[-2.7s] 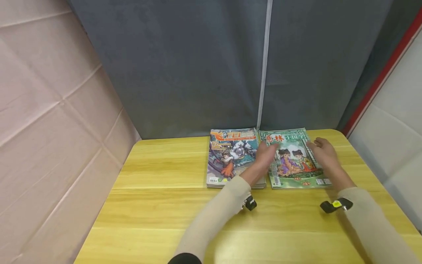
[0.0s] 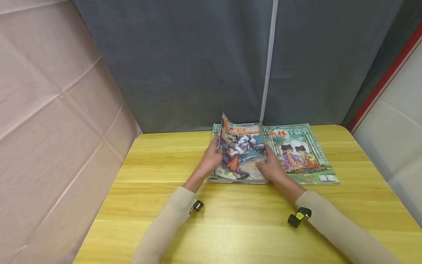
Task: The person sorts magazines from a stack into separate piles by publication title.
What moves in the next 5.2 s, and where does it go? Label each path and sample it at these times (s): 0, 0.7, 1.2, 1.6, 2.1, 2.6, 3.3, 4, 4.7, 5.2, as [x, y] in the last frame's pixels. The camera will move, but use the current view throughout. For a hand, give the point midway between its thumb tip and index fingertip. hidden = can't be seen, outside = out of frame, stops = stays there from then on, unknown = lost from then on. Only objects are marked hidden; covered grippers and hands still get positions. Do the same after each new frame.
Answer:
comic magazine with orange title: [239, 150] [225, 143] [195, 145] [182, 148] [183, 151] stops
left hand: [220, 142] [201, 138] [171, 141] [159, 143] [161, 147] [162, 148] [175, 142] [211, 147] stops
right hand: [262, 153] [251, 145] [219, 151] [202, 153] [198, 154] [197, 156] [205, 148] [254, 145] [260, 154] [261, 153]

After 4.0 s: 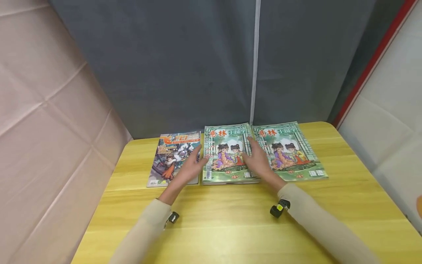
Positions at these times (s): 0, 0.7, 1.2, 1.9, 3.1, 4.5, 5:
green magazine with two girls on the cover: [229, 152] [229, 151] [231, 150] [243, 149] [290, 152] stops
left hand: [204, 149] [206, 152] [207, 150] [221, 147] [267, 154] [271, 151] [249, 143]
right hand: [246, 145] [251, 153] [253, 152] [267, 147] [317, 144] [314, 146] [291, 145]

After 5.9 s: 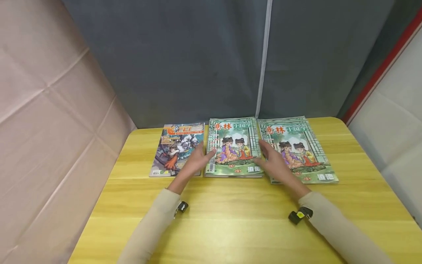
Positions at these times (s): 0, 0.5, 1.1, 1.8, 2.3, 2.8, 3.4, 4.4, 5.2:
green magazine with two girls on the cover: [233, 146] [233, 146] [234, 146] [234, 146] [237, 146] [243, 137] [280, 139] [301, 156] [297, 157]
left hand: [207, 145] [212, 147] [216, 148] [216, 142] [216, 141] [221, 135] [255, 139] [274, 168] [272, 170]

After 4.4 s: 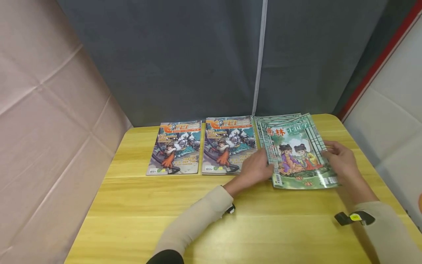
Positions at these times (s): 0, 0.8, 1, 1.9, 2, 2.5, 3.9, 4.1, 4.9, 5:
comic magazine with orange title: [230, 144] [230, 144] [230, 144] [230, 144] [230, 144] [230, 144] [233, 144] [231, 143] [223, 137] [219, 139]
left hand: [271, 165] [270, 167] [268, 162] [227, 136] [218, 137] [204, 144] [209, 146] [208, 146] [198, 147] [193, 148]
right hand: [325, 146] [318, 149] [321, 145] [275, 146] [267, 146] [254, 146] [256, 147] [256, 147] [250, 147] [247, 148]

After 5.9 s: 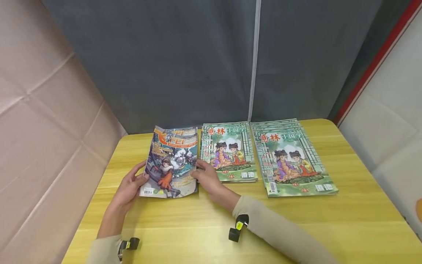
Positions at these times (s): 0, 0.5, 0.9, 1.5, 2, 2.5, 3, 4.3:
left hand: [147, 169] [142, 171] [143, 174] [146, 175] [149, 175] [164, 167] [202, 160] [208, 156]
right hand: [194, 167] [187, 173] [186, 176] [186, 180] [188, 180] [230, 164] [250, 160] [249, 157]

